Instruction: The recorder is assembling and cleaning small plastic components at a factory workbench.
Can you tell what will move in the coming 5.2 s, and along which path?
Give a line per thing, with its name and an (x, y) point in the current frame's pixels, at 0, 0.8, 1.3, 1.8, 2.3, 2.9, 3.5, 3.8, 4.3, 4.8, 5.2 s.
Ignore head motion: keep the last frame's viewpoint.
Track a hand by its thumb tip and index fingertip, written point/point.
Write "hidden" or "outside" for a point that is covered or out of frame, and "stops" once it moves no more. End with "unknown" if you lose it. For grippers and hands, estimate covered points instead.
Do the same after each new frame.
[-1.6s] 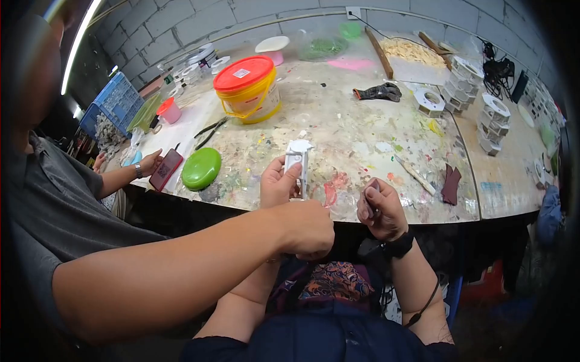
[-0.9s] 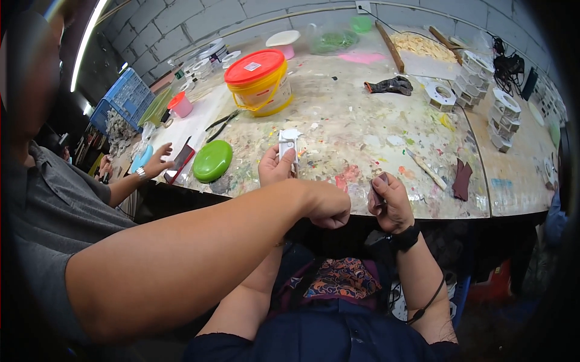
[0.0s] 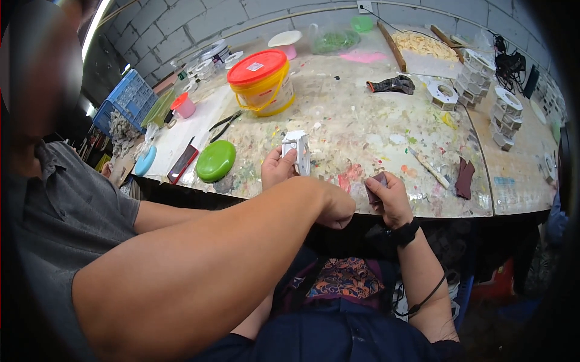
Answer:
small folded maroon sandpaper: (376, 187) (377, 187) (377, 187) (377, 187) (371, 176) (354, 165) (359, 160) (358, 164) (397, 187) hidden hidden
left hand: (292, 150)/(295, 144) (294, 147)/(296, 144) (297, 152)/(297, 145) (317, 168)/(312, 158) (312, 172)/(307, 168) (368, 245)/(359, 229) (359, 238)/(356, 225) (353, 239)/(345, 234) (310, 187)/(311, 181) (290, 182)/(292, 174) (284, 181)/(288, 173)
right hand: (367, 180)/(372, 185) (369, 178)/(372, 185) (370, 177)/(372, 185) (369, 178)/(371, 185) (367, 162)/(366, 170) (352, 150)/(352, 159) (358, 143)/(359, 156) (356, 148)/(357, 158) (393, 176)/(387, 159) (453, 358)/(519, 116) (448, 345)/(493, 111)

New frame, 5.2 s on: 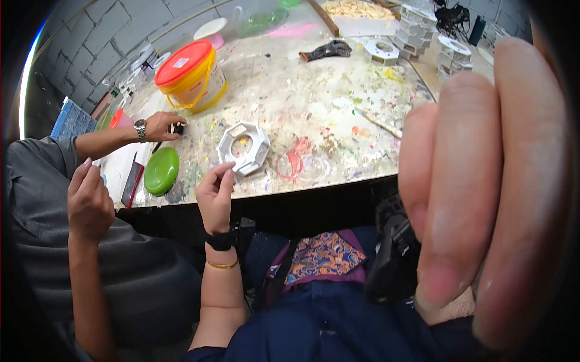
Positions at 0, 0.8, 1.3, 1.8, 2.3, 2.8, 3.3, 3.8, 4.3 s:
left hand: (231, 173)/(233, 164) (175, 203)/(169, 179) (206, 189)/(205, 175) (85, 326)/(58, 282) (95, 293)/(88, 263) (83, 316)/(57, 244) (88, 302)/(61, 226) (54, 259)/(38, 176) (87, 317)/(43, 219)
right hand: (480, 329)/(464, 18) (491, 270)/outside (515, 201)/outside outside/(161, 45) unknown

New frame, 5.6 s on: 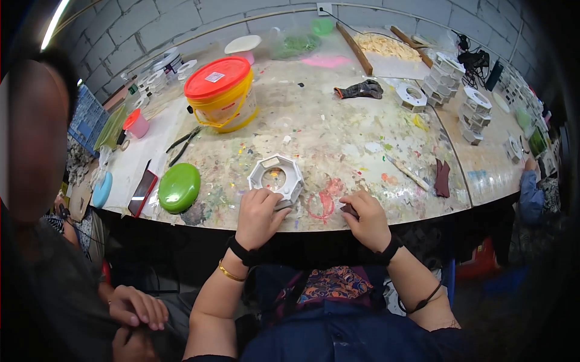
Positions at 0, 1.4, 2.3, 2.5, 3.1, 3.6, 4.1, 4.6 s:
white octagonal plastic housing: (275, 179) (286, 185) (289, 186) (290, 186) (290, 187) (291, 187) (289, 191) (289, 191)
small folded maroon sandpaper: (349, 211) (311, 203) (315, 199) (312, 206) (317, 197) (316, 197) (344, 217) (340, 231)
left hand: (285, 211)/(281, 198) (304, 213)/(303, 211) (304, 216)/(303, 214) (304, 216)/(303, 214) (305, 216)/(303, 214) (306, 215)/(305, 209) (227, 176)/(233, 167) (202, 164)/(203, 156)
right hand: (347, 213)/(345, 202) (311, 201)/(312, 196) (314, 202)/(316, 198) (313, 204)/(316, 200) (317, 203)/(319, 200) (318, 199)/(323, 197) (334, 219)/(337, 219) (330, 233)/(334, 232)

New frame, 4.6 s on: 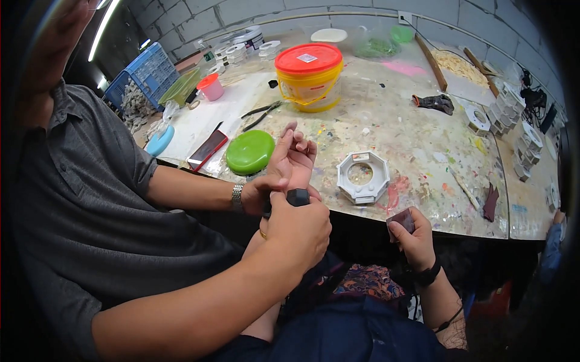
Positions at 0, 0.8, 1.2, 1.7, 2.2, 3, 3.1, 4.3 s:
small folded maroon sandpaper: (401, 224) (424, 190) (434, 180) (430, 183) (430, 186) (433, 192) (433, 193) (424, 198)
left hand: (289, 132)/(291, 124) (275, 111)/(275, 104) (268, 116)/(272, 111) (268, 113)/(270, 106) (273, 98)/(278, 91) (301, 110)/(306, 105) (300, 110)/(305, 105) (288, 114)/(294, 108)
right hand: (391, 224)/(394, 224) (426, 175)/(423, 181) (436, 166)/(435, 173) (431, 170)/(428, 174) (430, 173)/(428, 176) (434, 180)/(431, 184) (435, 180)/(431, 184) (426, 185)/(423, 190)

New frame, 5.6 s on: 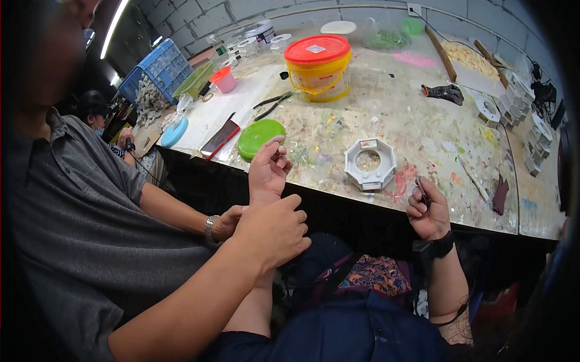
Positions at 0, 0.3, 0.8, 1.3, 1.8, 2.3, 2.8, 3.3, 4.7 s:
small folded maroon sandpaper: (422, 192) (425, 192) (423, 192) (421, 192) (418, 193) (419, 196) (419, 199) (418, 201) (423, 206)
left hand: (282, 158)/(289, 152) (268, 127)/(274, 119) (258, 127)/(265, 120) (256, 143)/(262, 137) (259, 152)/(265, 145) (244, 164)/(251, 156) (258, 167)/(267, 156) (258, 134)/(263, 129) (292, 129)/(298, 124)
right hand: (424, 177)/(422, 183) (427, 178)/(424, 184) (424, 179)/(422, 183) (421, 179)/(419, 184) (419, 179)/(416, 185) (421, 183)/(418, 187) (420, 185)/(420, 191) (420, 187)/(420, 192) (425, 193)/(425, 198)

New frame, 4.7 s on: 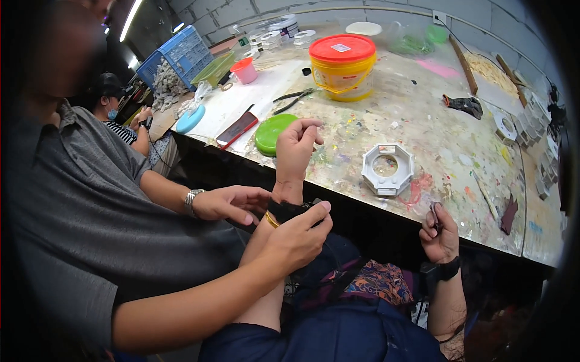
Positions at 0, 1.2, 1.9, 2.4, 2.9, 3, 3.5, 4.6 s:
small folded maroon sandpaper: (435, 217) (449, 147) (427, 133) (446, 115) (460, 120) (462, 116) (444, 102) hidden
left hand: (313, 126)/(319, 122) (435, 239)/(442, 231) (471, 243)/(463, 228) (467, 255)/(471, 234) (481, 200)/(468, 205) (479, 196)/(470, 197) (490, 226)/(479, 216) (400, 227)/(399, 231)
right hand: (438, 205)/(437, 210) (446, 135)/(445, 138) (428, 119)/(432, 121) (441, 109)/(445, 112) (455, 106)/(454, 112) (458, 102)/(457, 107) (436, 87)/(437, 92) (325, 165)/(333, 161)

